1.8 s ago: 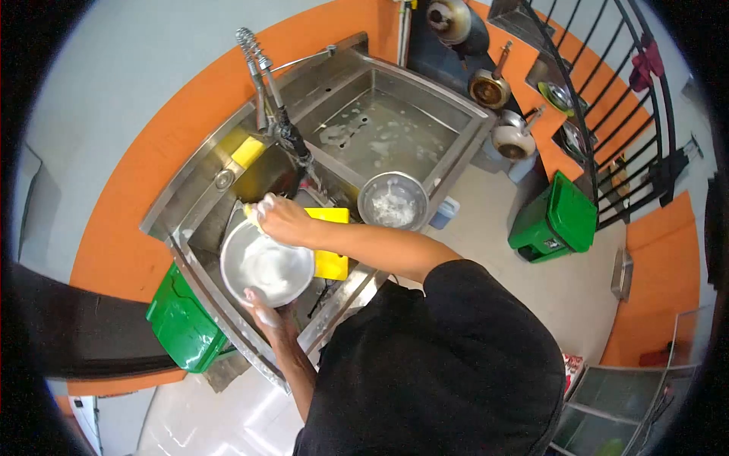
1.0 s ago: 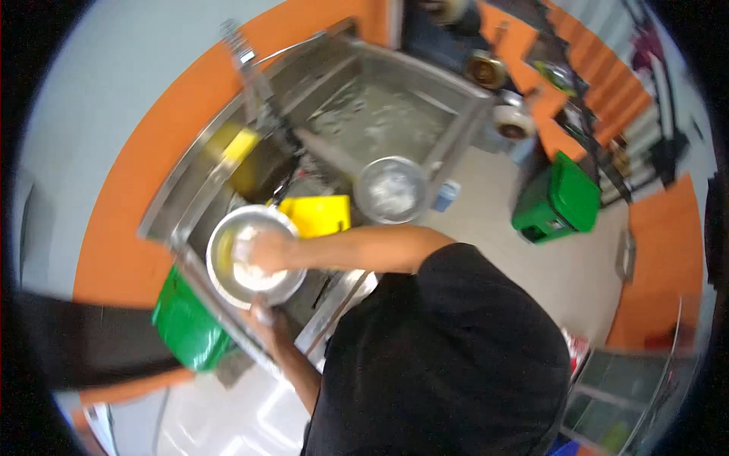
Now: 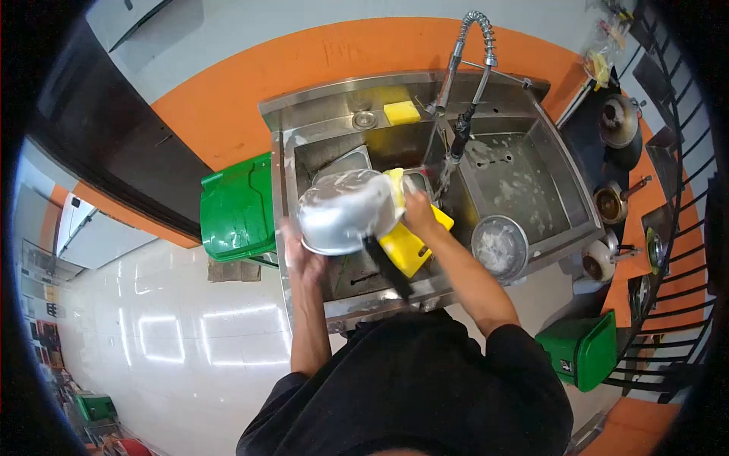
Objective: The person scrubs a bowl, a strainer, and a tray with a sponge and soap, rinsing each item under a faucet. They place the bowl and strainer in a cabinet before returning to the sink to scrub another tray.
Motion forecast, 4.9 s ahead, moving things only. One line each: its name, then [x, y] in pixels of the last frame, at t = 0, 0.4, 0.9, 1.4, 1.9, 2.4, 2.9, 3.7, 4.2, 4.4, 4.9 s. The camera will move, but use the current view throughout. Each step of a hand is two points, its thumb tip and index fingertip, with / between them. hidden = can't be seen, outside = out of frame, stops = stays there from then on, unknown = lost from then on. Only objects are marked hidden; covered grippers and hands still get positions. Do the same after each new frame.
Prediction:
steel saucepan with black handle: [345, 212] [327, 186] [341, 205] [350, 211] [370, 221] [387, 235] [395, 230] [447, 237] [398, 215] [405, 211] [419, 222]
yellow sponge: [395, 186] [367, 166] [361, 141] [363, 151] [408, 160] [412, 166] [438, 174] [461, 182] [482, 254] stops
black faucet spray nozzle: [460, 137] [460, 137] [460, 137] [460, 137] [460, 137] [460, 137] [460, 137] [460, 137] [460, 137] [457, 132] [435, 166]
left hand: [288, 223]/[316, 203] [308, 197]/[315, 191] [300, 211]/[312, 224] [304, 209]/[313, 202] [319, 232]/[331, 234] [376, 264]/[364, 275] [405, 264]/[385, 272] [422, 253]/[406, 265] [379, 226]/[380, 224] [392, 216]/[390, 207] [414, 220]/[415, 218]
right hand: [392, 201]/[393, 180] [362, 181]/[360, 155] [347, 147]/[344, 149] [356, 161]/[351, 153] [416, 137]/[403, 146] [422, 119]/[425, 132] [426, 153]/[424, 160] [466, 191]/[469, 190] [472, 166]/[486, 147] [447, 131]/[451, 120] [435, 126]/[432, 144]

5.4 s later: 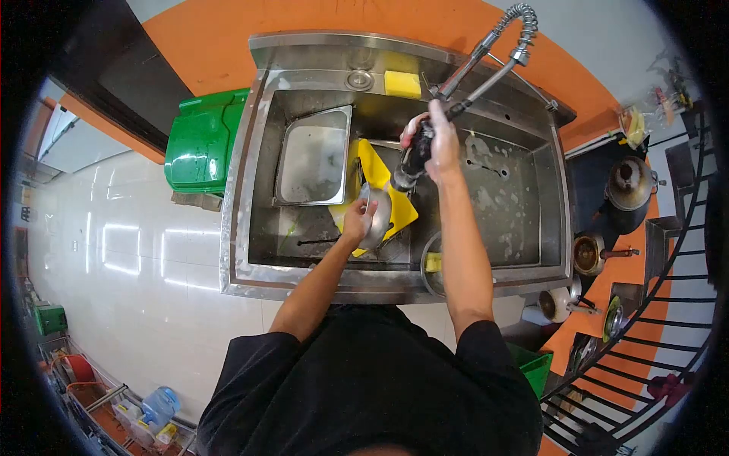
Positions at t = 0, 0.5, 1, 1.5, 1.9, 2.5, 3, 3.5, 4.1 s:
steel saucepan with black handle: [374, 217] [380, 216] [373, 216] [361, 214] [374, 213] [368, 216] [390, 199] [385, 193] [385, 196]
black faucet spray nozzle: [417, 155] [421, 160] [424, 153] [413, 163] [414, 173] [410, 177] [394, 188] stops
left hand: [377, 203]/[372, 199] [370, 201]/[372, 200] [367, 198]/[369, 201] [357, 201]/[351, 207] [398, 239]/[401, 228] [392, 220]/[386, 210] [377, 215]/[378, 211] [371, 203]/[364, 188] [364, 207]/[355, 195]
right hand: [437, 101]/[417, 119] [437, 115]/[428, 140] [441, 117]/[429, 139] [439, 121]/[429, 141] [432, 127]/[420, 148] [438, 138]/[424, 158] [428, 137]/[416, 156] [426, 135]/[413, 154] [439, 139]/[419, 159]

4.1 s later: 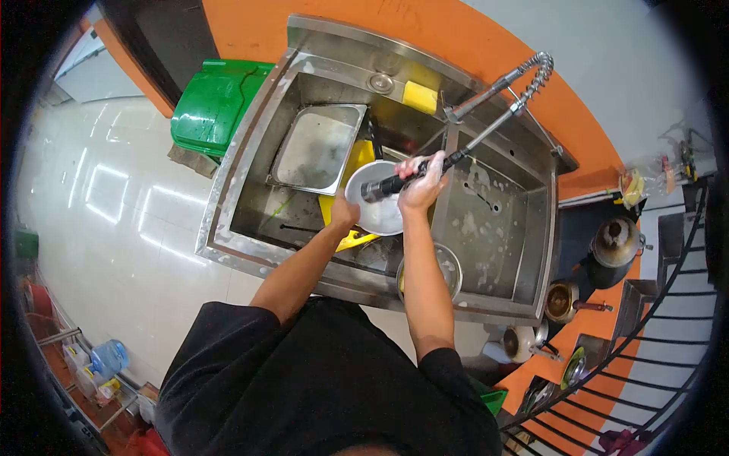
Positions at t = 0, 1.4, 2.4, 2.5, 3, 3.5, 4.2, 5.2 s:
steel saucepan with black handle: [377, 198] [364, 186] [370, 193] [369, 193] [365, 201] [347, 216] [348, 210] [369, 208]
black faucet spray nozzle: [392, 186] [421, 167] [408, 171] [397, 182] [395, 192] [420, 188] [391, 197] [390, 193]
left hand: [355, 204]/[349, 190] [338, 199]/[339, 182] [354, 198]/[370, 181] [357, 201]/[372, 187] [367, 211]/[377, 188] [362, 233]/[378, 218] [367, 230]/[375, 199] [343, 198]/[342, 190]
right hand: [445, 150]/[422, 165] [458, 141]/[433, 154] [449, 132]/[427, 151] [445, 135]/[422, 155] [447, 148]/[428, 162] [462, 148]/[446, 164] [447, 151]/[427, 170] [445, 151]/[425, 167]

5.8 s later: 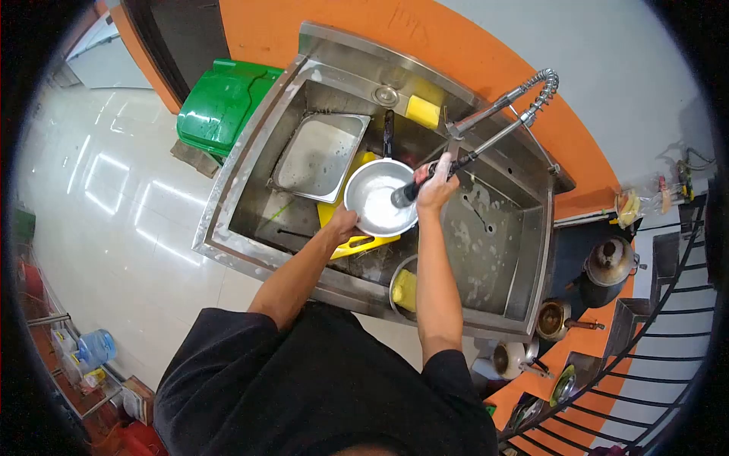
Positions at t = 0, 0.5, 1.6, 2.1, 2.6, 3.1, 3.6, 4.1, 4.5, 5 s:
steel saucepan with black handle: [380, 198] [377, 205] [383, 190] [375, 194] [384, 196] [376, 185] [340, 166] [358, 166] [323, 163] [353, 170]
black faucet spray nozzle: [417, 187] [424, 193] [398, 198] [400, 195] [406, 191] [411, 192] [456, 173] stops
left hand: [360, 211]/[362, 194] [350, 215]/[352, 198] [362, 206]/[361, 190] [353, 211]/[352, 202] [365, 217]/[369, 205] [357, 207]/[357, 197] [316, 190]/[307, 165] [321, 172]/[331, 139] [300, 177]/[296, 139] [339, 187]/[340, 164]
right hand: [450, 152]/[432, 169] [454, 162]/[434, 176] [446, 163]/[428, 173] [450, 164]/[432, 173] [455, 165]/[434, 175] [459, 163]/[440, 175] [389, 186]/[417, 193] [347, 169]/[350, 159] [372, 181]/[368, 180] [427, 234]/[427, 230]

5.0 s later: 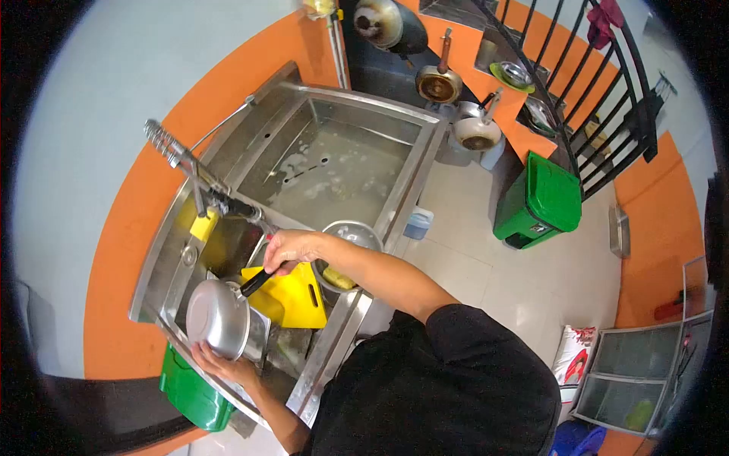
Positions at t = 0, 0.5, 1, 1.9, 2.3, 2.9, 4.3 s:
steel saucepan with black handle: [219, 319] [302, 186] [479, 90] [474, 118] [470, 120] [478, 130] hidden
deep rectangular steel tray: [251, 336] [251, 336] [251, 336] hidden hidden hidden [240, 319]
left hand: [226, 336]/[202, 338] [332, 215]/[326, 209] [263, 186]/[256, 189] [397, 141]/[384, 143] [390, 156]/[378, 163] [362, 345]/[361, 348] [264, 330]/[261, 326]
right hand: [269, 266]/[268, 263] [375, 111]/[364, 118] [501, 65]/[497, 64] [486, 101]/[486, 105] [482, 108]/[485, 109] [501, 177]/[502, 178] [314, 265]/[309, 260]

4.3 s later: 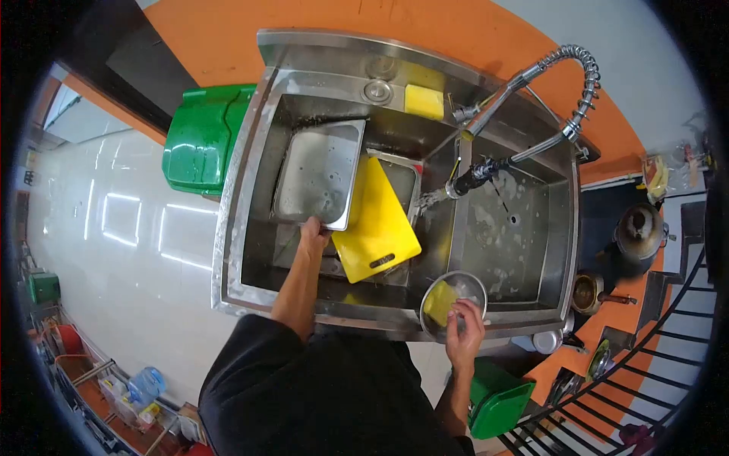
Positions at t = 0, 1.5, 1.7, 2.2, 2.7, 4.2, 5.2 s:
deep rectangular steel tray: [320, 173] [395, 161] [396, 143] [386, 125] [509, 243] [506, 220] [499, 217]
left hand: [322, 211]/[325, 204] [370, 195]/[369, 199] [367, 176]/[372, 179] [331, 157]/[341, 153] [299, 256]/[298, 253] [320, 284]/[315, 283] [321, 283]/[316, 283]
right hand: [450, 309]/[455, 301] [374, 206]/[376, 192] [393, 204]/[394, 201] [447, 219]/[443, 209] [590, 318]/[593, 315] [515, 257]/[517, 255] [506, 254]/[502, 259]

